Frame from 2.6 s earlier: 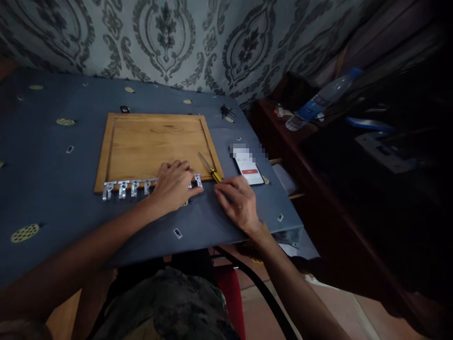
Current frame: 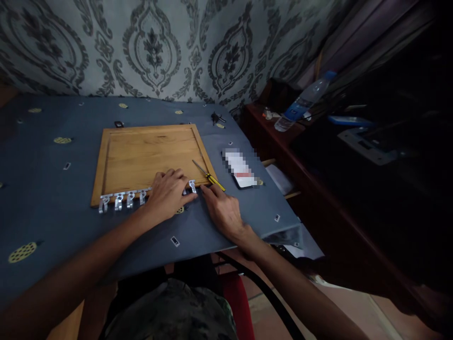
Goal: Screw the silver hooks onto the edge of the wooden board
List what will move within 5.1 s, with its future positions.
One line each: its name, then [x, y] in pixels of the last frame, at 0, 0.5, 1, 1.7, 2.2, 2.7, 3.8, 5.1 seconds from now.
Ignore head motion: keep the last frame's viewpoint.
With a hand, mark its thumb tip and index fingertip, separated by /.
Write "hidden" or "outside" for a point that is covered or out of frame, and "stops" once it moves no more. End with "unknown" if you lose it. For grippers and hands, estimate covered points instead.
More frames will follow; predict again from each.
right hand: [206, 196]/[200, 187] [204, 193]/[201, 195] [204, 194]/[198, 194] [201, 187]/[195, 186] [194, 183]/[190, 182] [198, 178]/[196, 177] [194, 184]/[188, 186] [195, 184]/[188, 185]

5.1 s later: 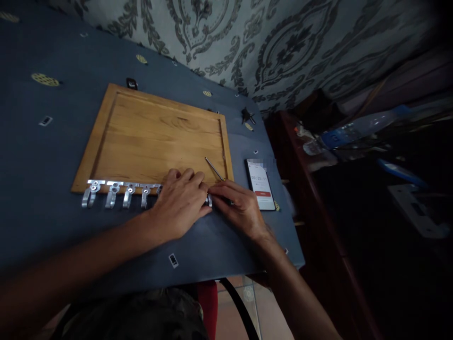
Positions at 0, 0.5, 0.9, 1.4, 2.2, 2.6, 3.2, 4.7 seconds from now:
yellow and black screwdriver: [220, 178] [220, 178] [238, 187] [282, 194] [267, 196] [256, 193] [254, 194] [252, 185]
right hand: [213, 195]/[203, 193] [229, 200]/[234, 186] [242, 200]/[240, 192] [303, 178]/[286, 171] [294, 180]/[271, 168] [280, 178]/[261, 167] [265, 177]/[258, 168] [270, 167]/[247, 154]

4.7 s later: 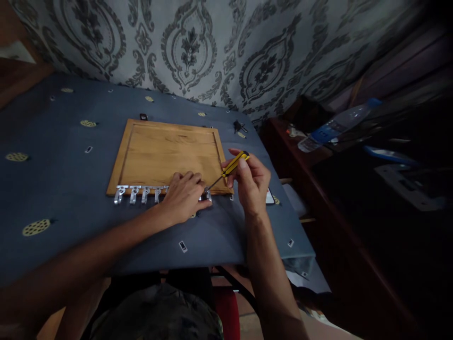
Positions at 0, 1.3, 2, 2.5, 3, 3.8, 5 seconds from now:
right hand: [240, 158]/[229, 153] [236, 159]/[234, 160] [228, 161]/[227, 161] [230, 162]/[227, 162] [229, 162]/[227, 161] [239, 160]/[236, 162] [229, 164]/[238, 166]

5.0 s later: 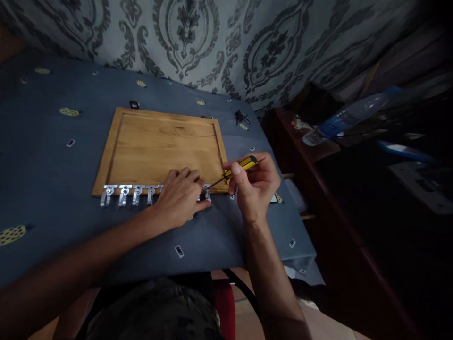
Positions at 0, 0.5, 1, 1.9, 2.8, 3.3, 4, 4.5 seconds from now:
right hand: [232, 164]/[241, 165] [230, 165]/[237, 165] [232, 165]/[234, 161] [224, 170]/[238, 160] [233, 164]/[225, 154] [241, 160]/[238, 154] [238, 159]/[236, 156] [234, 160]/[232, 156]

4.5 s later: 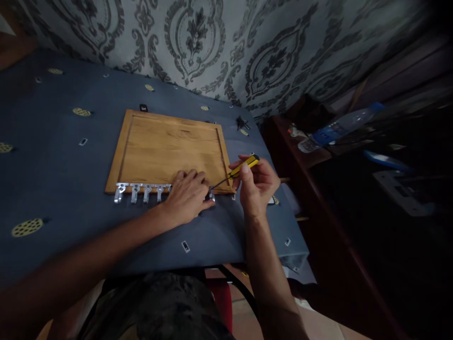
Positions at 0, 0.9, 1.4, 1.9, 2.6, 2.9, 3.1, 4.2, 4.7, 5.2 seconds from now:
right hand: [242, 163]/[238, 160] [231, 169]/[228, 161] [223, 172]/[226, 171] [231, 175]/[238, 153] [232, 174]/[245, 147] [225, 171]/[234, 163] [234, 166]/[240, 156] [242, 168]/[249, 145] [226, 172]/[237, 162] [231, 169]/[239, 169]

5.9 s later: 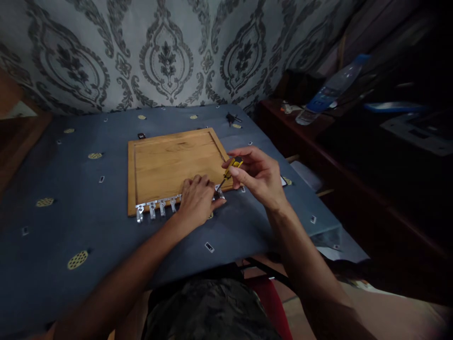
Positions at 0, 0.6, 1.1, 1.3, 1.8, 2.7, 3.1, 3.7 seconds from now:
yellow and black screwdriver: [229, 173] [226, 175] [240, 168] [235, 172] [231, 173] [228, 173] [228, 174] [229, 177]
right hand: [227, 169]/[228, 157] [223, 173]/[226, 167] [241, 155]/[258, 160] [232, 160]/[250, 163] [224, 166]/[242, 164] [225, 170]/[232, 166] [230, 169]/[226, 159] [224, 175]/[235, 171]

